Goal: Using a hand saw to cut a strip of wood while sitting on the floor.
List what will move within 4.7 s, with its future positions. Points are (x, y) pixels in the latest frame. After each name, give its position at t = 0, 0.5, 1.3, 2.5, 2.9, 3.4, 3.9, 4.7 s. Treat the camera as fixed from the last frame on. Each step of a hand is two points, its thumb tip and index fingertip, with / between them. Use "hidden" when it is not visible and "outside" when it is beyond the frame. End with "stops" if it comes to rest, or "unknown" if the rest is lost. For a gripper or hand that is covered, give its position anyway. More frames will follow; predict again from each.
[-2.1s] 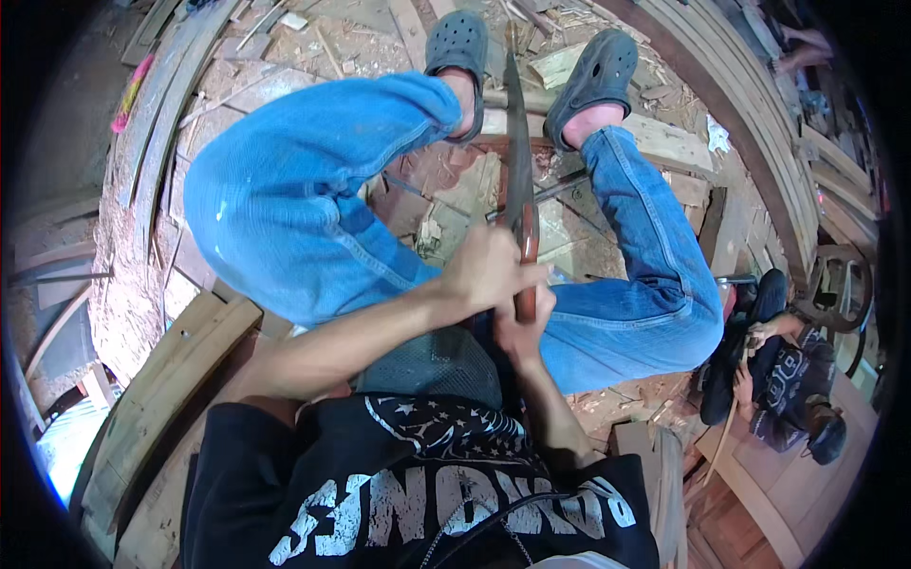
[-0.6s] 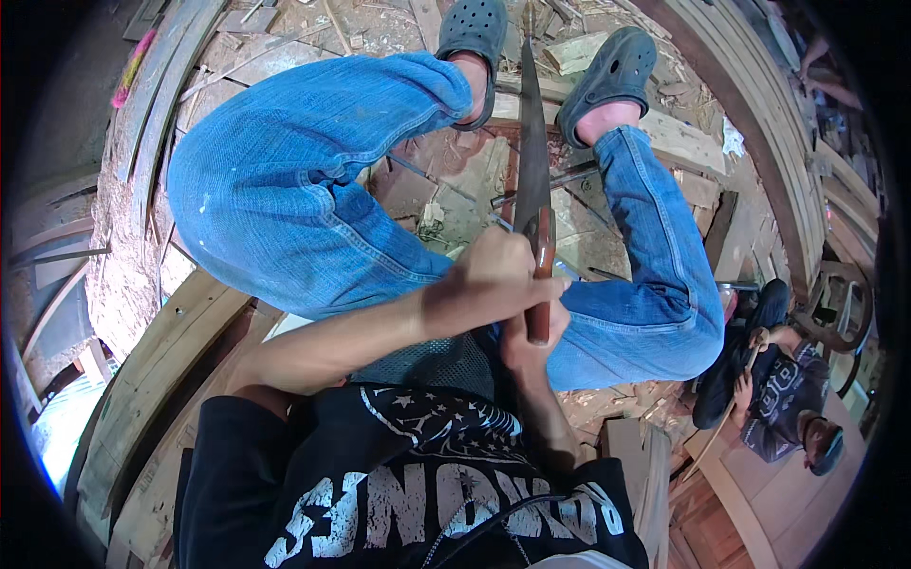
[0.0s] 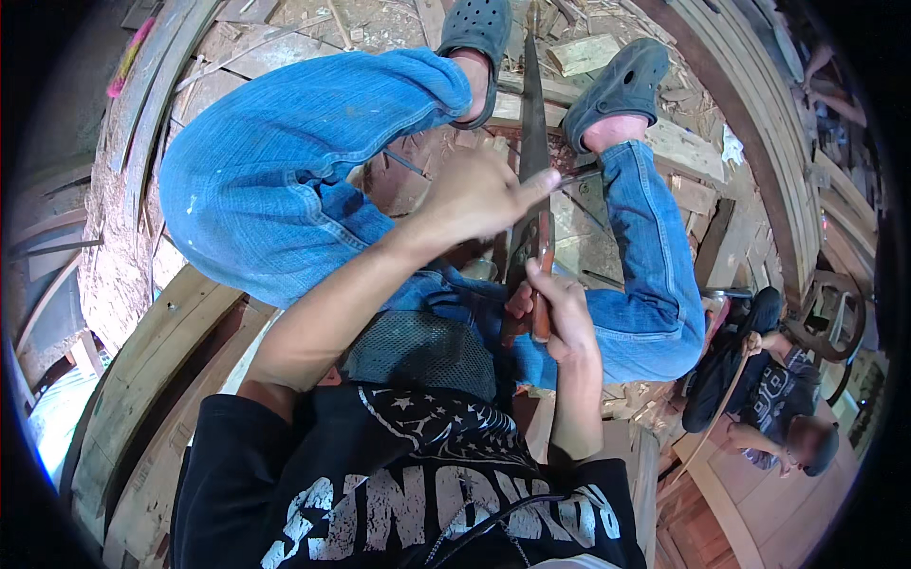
hand saw with reddish wooden handle: (535, 164) (546, 186) (544, 170) (548, 157) (549, 165) (554, 162) (551, 152) (556, 172)
thin wooden strip: (552, 90) (558, 90) (565, 76) (554, 87) stops
left hand: (554, 184)/(504, 212) (508, 78)/(500, 76) (512, 68)/(507, 72) (513, 73)/(506, 74) (514, 72)/(511, 77) (511, 72)/(504, 74) (516, 70)/(513, 74) (534, 54)/(523, 49)
right hand: (532, 260)/(528, 290) (539, 255)/(543, 290) (539, 245)/(543, 280) (568, 228)/(559, 279) (567, 238)/(561, 290) (579, 234)/(570, 288) (572, 219)/(567, 270) (578, 246)/(571, 301)

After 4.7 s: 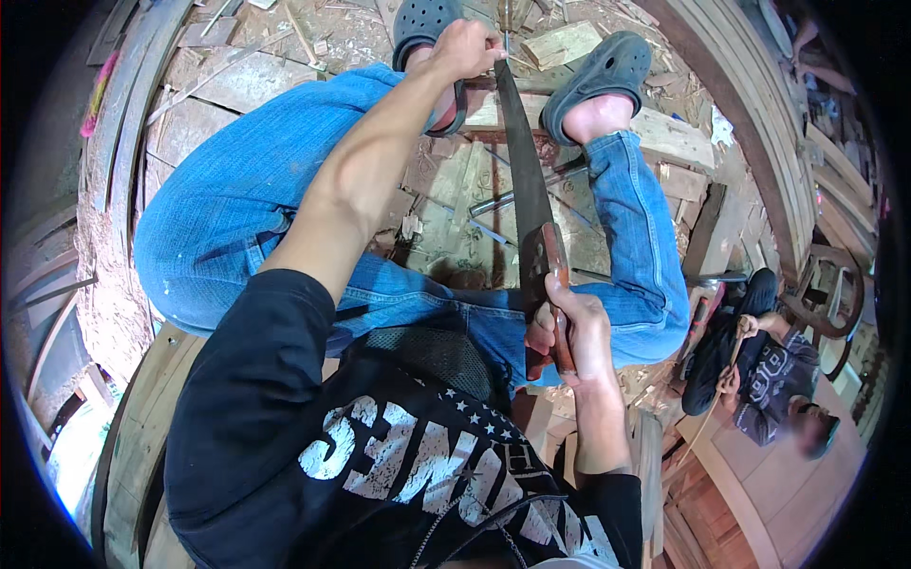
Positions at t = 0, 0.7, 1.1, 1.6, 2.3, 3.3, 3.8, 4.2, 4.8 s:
hand saw with reddish wooden handle: (531, 196) (521, 195) (525, 192) (517, 183) (521, 199) (517, 180) (521, 195) (519, 187) (521, 171)
left hand: (505, 54)/(494, 50) (484, 67)/(479, 70) (485, 69)/(480, 74) (487, 69)/(480, 74) (476, 71)/(472, 75) (483, 65)/(477, 67) stops
right hand: (557, 273)/(551, 329) (543, 271)/(541, 326) (542, 271)/(540, 324) (537, 262)/(537, 314) (542, 276)/(539, 322) (539, 251)/(536, 306) (544, 271)/(538, 332) (532, 258)/(523, 315) (538, 238)/(534, 290)

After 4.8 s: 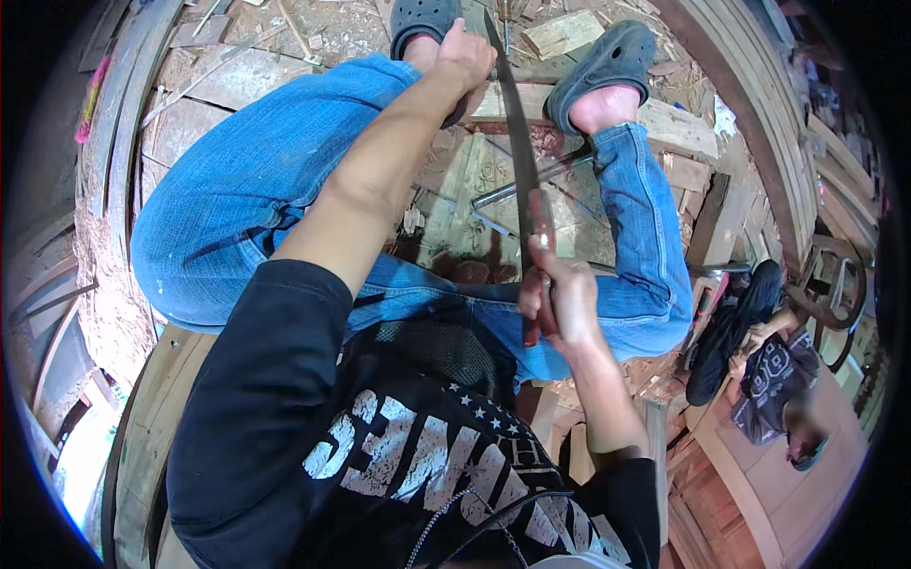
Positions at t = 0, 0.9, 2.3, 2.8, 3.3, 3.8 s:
hand saw with reddish wooden handle: (524, 166) (524, 179) (520, 182) (521, 171) (534, 168) (542, 174)
right hand: (542, 235)/(539, 288) (546, 252)/(541, 310) (538, 259)/(535, 316) (532, 252)/(526, 304) (539, 245)/(527, 298) (555, 245)/(553, 297)

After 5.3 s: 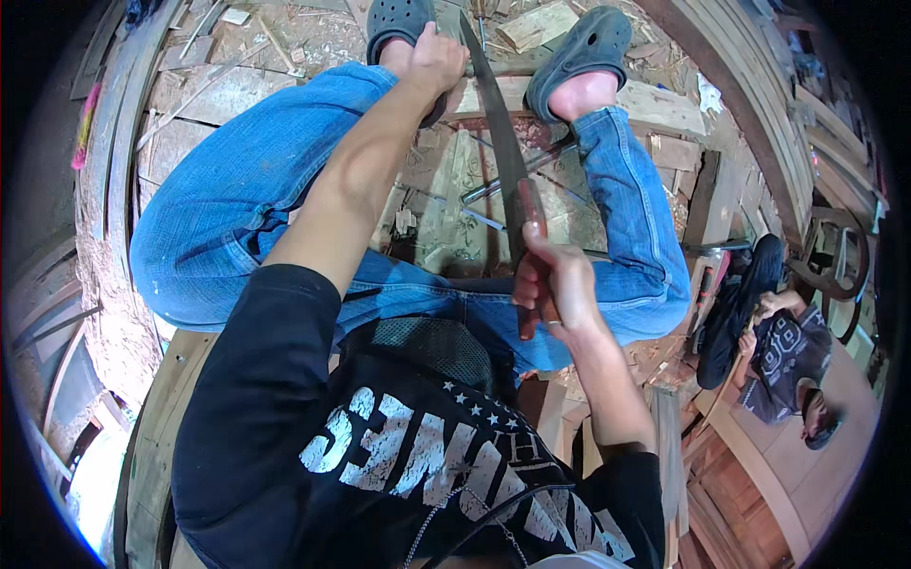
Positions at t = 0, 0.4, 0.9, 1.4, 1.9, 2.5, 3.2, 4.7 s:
hand saw with reddish wooden handle: (510, 161) (498, 153) (497, 142) (509, 161) (497, 145) (518, 164) (506, 170) (489, 170)
thin wooden strip: (505, 67) (502, 69) (496, 69) (497, 68) (504, 69) (508, 68) (494, 69) (487, 71)
right hand: (533, 233)/(532, 287) (521, 226)/(522, 276) (521, 208)/(520, 246) (529, 223)/(526, 273) (512, 221)/(513, 273) (530, 265)/(541, 288) (516, 283)/(526, 297) (488, 272)/(494, 283)

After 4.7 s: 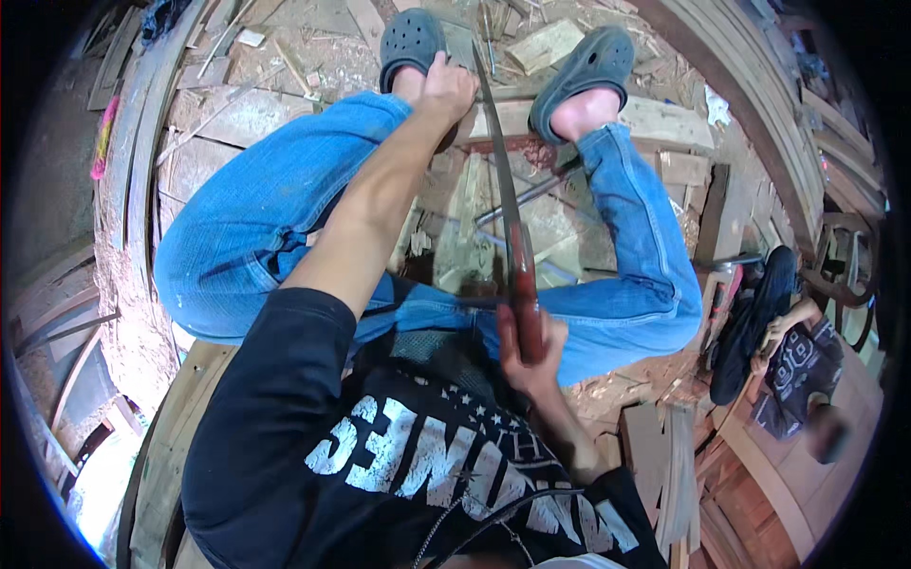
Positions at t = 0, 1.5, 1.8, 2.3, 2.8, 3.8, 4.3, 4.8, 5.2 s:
hand saw with reddish wooden handle: (508, 196) (526, 192) (516, 194) (509, 174) (523, 166) (511, 172) (534, 207) (543, 204) (543, 207)
thin wooden strip: (508, 92) (517, 93) (512, 91) (515, 90) (525, 92) (517, 93) (519, 92) (527, 93) (528, 94)
right hand: (505, 296)/(510, 306) (519, 294)/(524, 303) (521, 295)/(523, 296) (511, 286)/(514, 300) (516, 275)/(524, 291) (516, 279)/(522, 293) (542, 318)/(551, 337) (559, 319)/(568, 338) (548, 322)/(561, 344)

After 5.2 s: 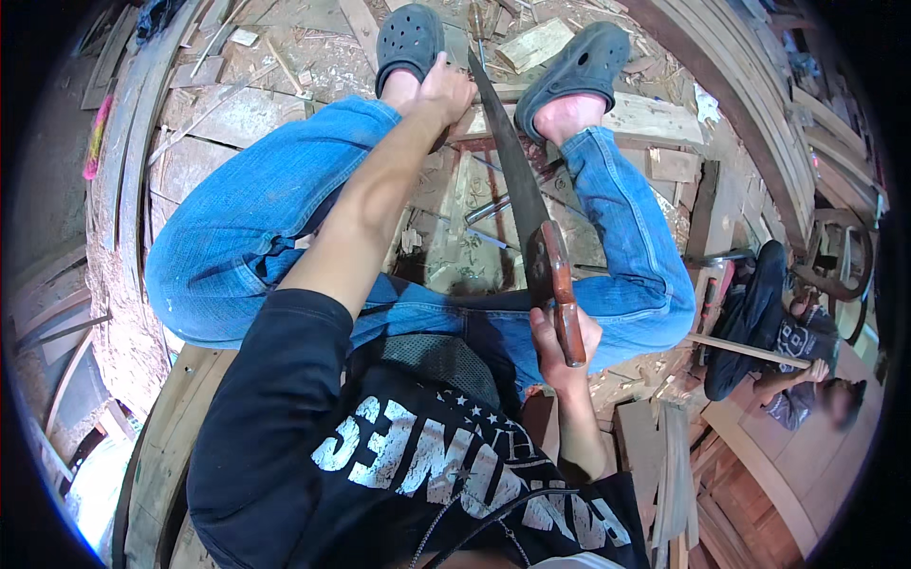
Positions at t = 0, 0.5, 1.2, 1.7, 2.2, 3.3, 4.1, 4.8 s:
hand saw with reddish wooden handle: (525, 198) (518, 201) (520, 184) (526, 176) (523, 173) (513, 130) outside (692, 119)
right hand: (535, 312)/(549, 335) (522, 312)/(534, 331) (530, 293)/(539, 305) (544, 285)/(554, 307) (543, 292)/(551, 312) (590, 212)/(582, 226) unknown

